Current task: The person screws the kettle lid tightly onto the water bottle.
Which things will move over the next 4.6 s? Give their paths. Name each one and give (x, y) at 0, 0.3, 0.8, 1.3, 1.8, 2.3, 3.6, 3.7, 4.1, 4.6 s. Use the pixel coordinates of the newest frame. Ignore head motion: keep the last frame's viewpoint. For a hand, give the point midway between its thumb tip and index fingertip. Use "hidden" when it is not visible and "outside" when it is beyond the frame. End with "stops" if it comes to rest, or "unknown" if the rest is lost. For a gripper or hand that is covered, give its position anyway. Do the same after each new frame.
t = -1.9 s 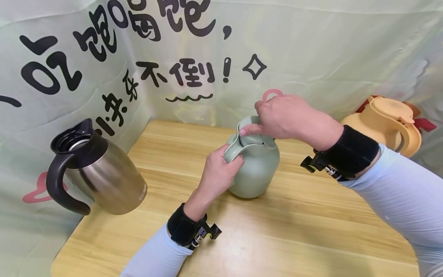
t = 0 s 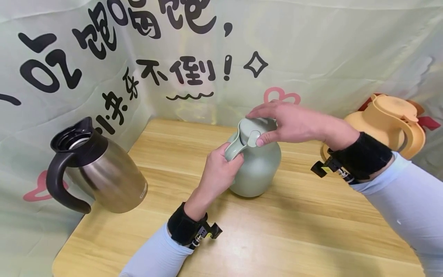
pale green thermos jug: (255, 164) (255, 164) (254, 163) (255, 159) (256, 156) (256, 156) (267, 152) (270, 150) (291, 139) (307, 132)
pale green jug lid: (256, 128) (255, 128) (255, 127) (260, 124) (262, 122) (262, 122) (278, 119) (282, 117) (308, 107) (325, 100)
left hand: (243, 157) (243, 157) (245, 157) (258, 160) (265, 164) (254, 183) (257, 225) stops
right hand: (256, 131) (254, 129) (256, 128) (264, 127) (279, 127) (273, 155) (292, 154) (296, 151) (319, 138) (335, 127)

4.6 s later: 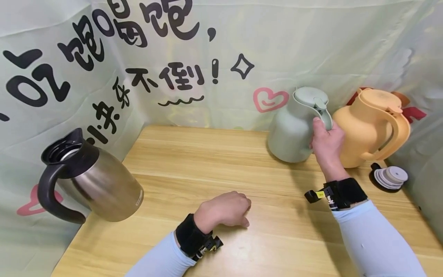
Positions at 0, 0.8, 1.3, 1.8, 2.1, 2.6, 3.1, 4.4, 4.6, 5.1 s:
stainless steel thermos jug with black handle: (98, 179) (98, 179) (98, 179) (98, 179) (98, 179) (98, 179) (100, 177) (113, 169) (122, 166) (150, 158)
left hand: (250, 222) (250, 220) (250, 220) (225, 195) (195, 176) (109, 153) (62, 154) (82, 148) (90, 145) (123, 135)
right hand: (322, 124) (325, 120) (325, 120) (335, 128) (330, 146) (291, 176) (286, 181) (284, 185) (284, 185) (288, 185)

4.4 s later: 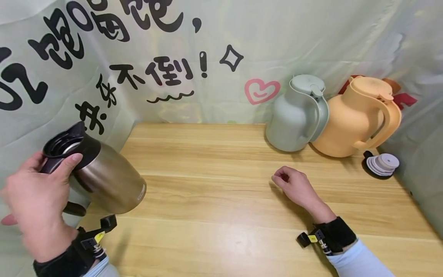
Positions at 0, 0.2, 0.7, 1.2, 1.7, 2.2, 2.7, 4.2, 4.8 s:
stainless steel thermos jug with black handle: (101, 172) (110, 168) (139, 159) (168, 154) (183, 154) (187, 156) (204, 159) (210, 157) (210, 157)
left hand: (65, 152) (73, 148) (108, 136) (146, 129) (161, 134) (170, 142) (191, 145) (195, 144) (194, 143)
right hand: (278, 178) (278, 178) (282, 178) (284, 177) (286, 175) (306, 167) (357, 162) (387, 165) (388, 167)

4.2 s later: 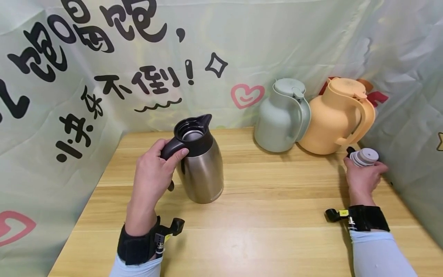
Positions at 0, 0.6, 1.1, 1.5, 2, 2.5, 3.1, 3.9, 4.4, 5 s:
stainless steel thermos jug with black handle: (199, 161) (200, 161) (200, 160) (200, 161) (200, 160) (199, 160) (199, 159) (204, 158) (215, 158) (227, 159)
black and white screw stopper lid: (364, 158) (363, 158) (361, 157) (358, 158) (355, 157) (350, 157) (329, 163) (266, 160) (258, 124) (237, 97)
left hand: (184, 149) (184, 149) (185, 149) (184, 150) (183, 150) (183, 149) (183, 149) (191, 148) (204, 144) (219, 152)
right hand: (368, 159) (369, 161) (369, 160) (364, 162) (359, 163) (349, 165) (330, 172) (275, 161) (267, 120) (243, 91)

